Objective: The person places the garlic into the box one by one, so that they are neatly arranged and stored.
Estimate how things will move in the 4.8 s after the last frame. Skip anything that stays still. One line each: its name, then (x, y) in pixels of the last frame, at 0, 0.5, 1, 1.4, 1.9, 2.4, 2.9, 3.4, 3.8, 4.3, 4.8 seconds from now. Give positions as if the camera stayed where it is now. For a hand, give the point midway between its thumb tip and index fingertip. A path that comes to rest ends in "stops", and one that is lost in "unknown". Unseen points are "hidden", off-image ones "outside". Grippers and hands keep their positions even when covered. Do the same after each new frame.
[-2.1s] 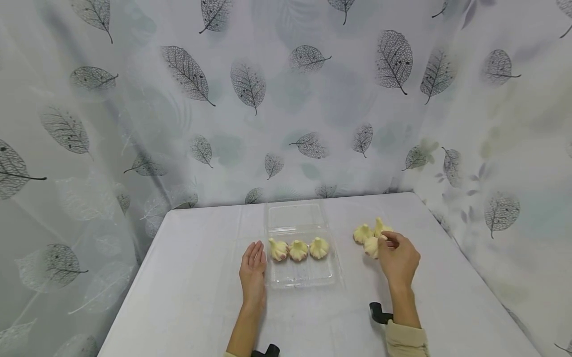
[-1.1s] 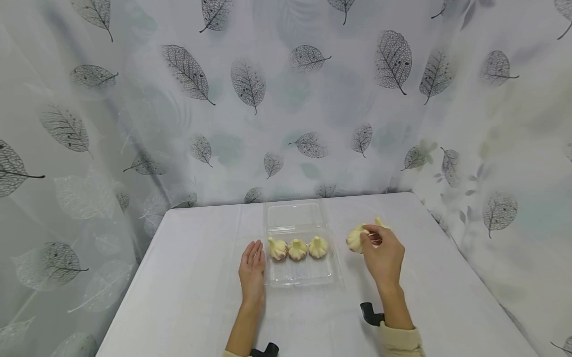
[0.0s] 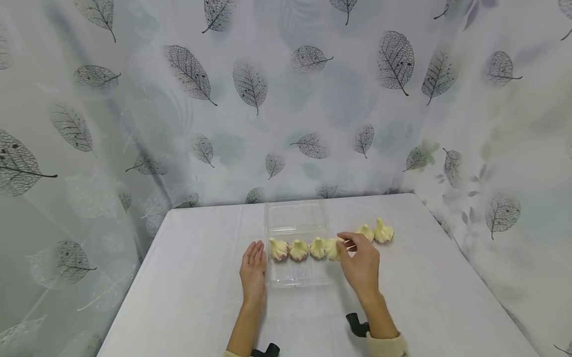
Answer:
garlic bulb: (334, 249) (327, 253) (322, 258) (322, 262) (321, 267) stops
right hand: (341, 240) (333, 246) (329, 249) (327, 252) (327, 257) (327, 257) (335, 249) (347, 238) (356, 232) (365, 226) (367, 225)

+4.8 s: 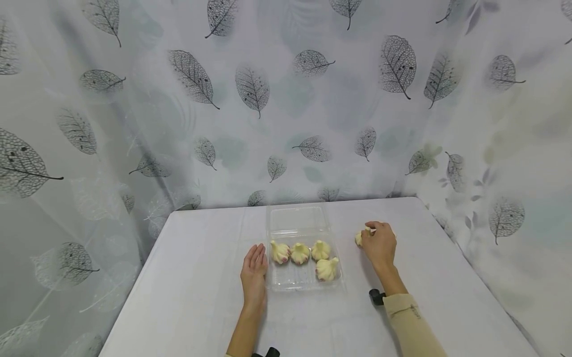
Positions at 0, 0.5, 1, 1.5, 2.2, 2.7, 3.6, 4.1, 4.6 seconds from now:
garlic bulb: (361, 238) (362, 238) (360, 236) (359, 235) (360, 232) (357, 232) (352, 240) (342, 245) (338, 247)
right hand: (369, 228) (369, 229) (369, 228) (368, 227) (370, 224) (368, 224) (362, 233) (351, 237) (347, 240)

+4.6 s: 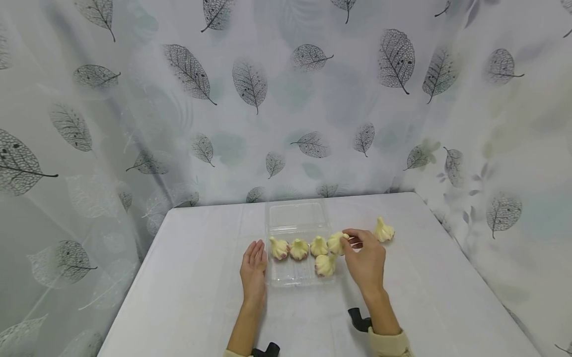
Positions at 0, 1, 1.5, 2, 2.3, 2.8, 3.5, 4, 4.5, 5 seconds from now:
garlic bulb: (337, 243) (324, 247) (316, 252) (309, 257) (306, 261) (301, 266) stops
right hand: (346, 236) (332, 240) (323, 245) (316, 249) (312, 253) (307, 259) (305, 264) (305, 263) (310, 259) (324, 248)

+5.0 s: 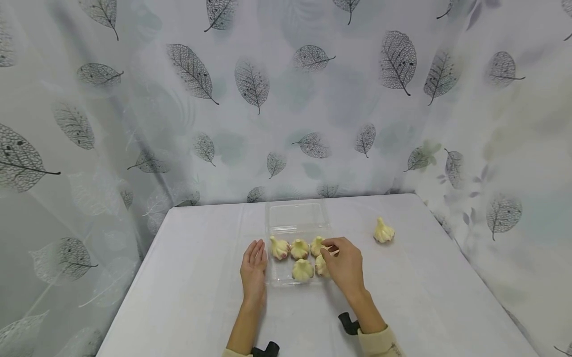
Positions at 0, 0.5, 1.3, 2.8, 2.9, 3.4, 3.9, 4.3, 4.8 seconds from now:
right hand: (324, 248) (339, 236) (357, 226) (381, 219) (381, 219) (383, 220) (381, 219) stops

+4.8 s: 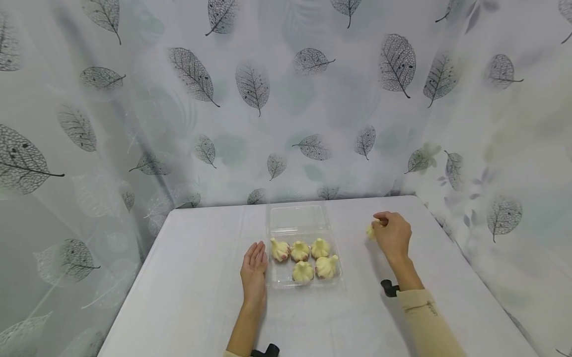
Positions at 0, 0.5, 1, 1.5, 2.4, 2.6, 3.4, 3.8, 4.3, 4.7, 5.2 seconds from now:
garlic bulb: (372, 231) (367, 231) (364, 231) (359, 232) (350, 233) (347, 233) (336, 234) (329, 236) (322, 237) (314, 238) (304, 242)
right hand: (378, 219) (374, 219) (371, 219) (366, 219) (356, 221) (353, 221) (341, 222) (334, 224) (325, 227) (317, 228) (307, 232)

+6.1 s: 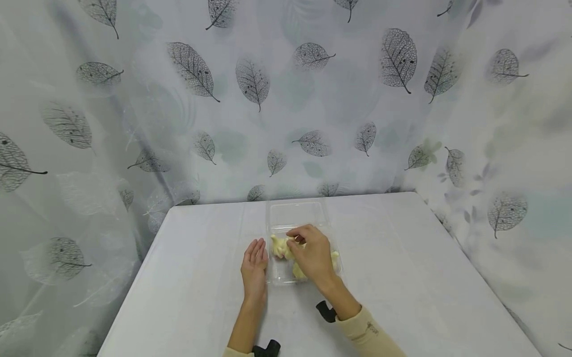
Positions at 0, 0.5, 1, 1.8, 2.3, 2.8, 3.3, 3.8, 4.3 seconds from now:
garlic bulb: (288, 249) (281, 254) (277, 260) (276, 266) (277, 268) stops
left hand: (264, 248) (263, 247) (263, 248) (262, 248) (263, 248) (263, 249) (263, 241) (260, 232) (268, 226)
right hand: (290, 239) (282, 246) (278, 252) (276, 260) (278, 264) (283, 261) (311, 236) (339, 219) (337, 219)

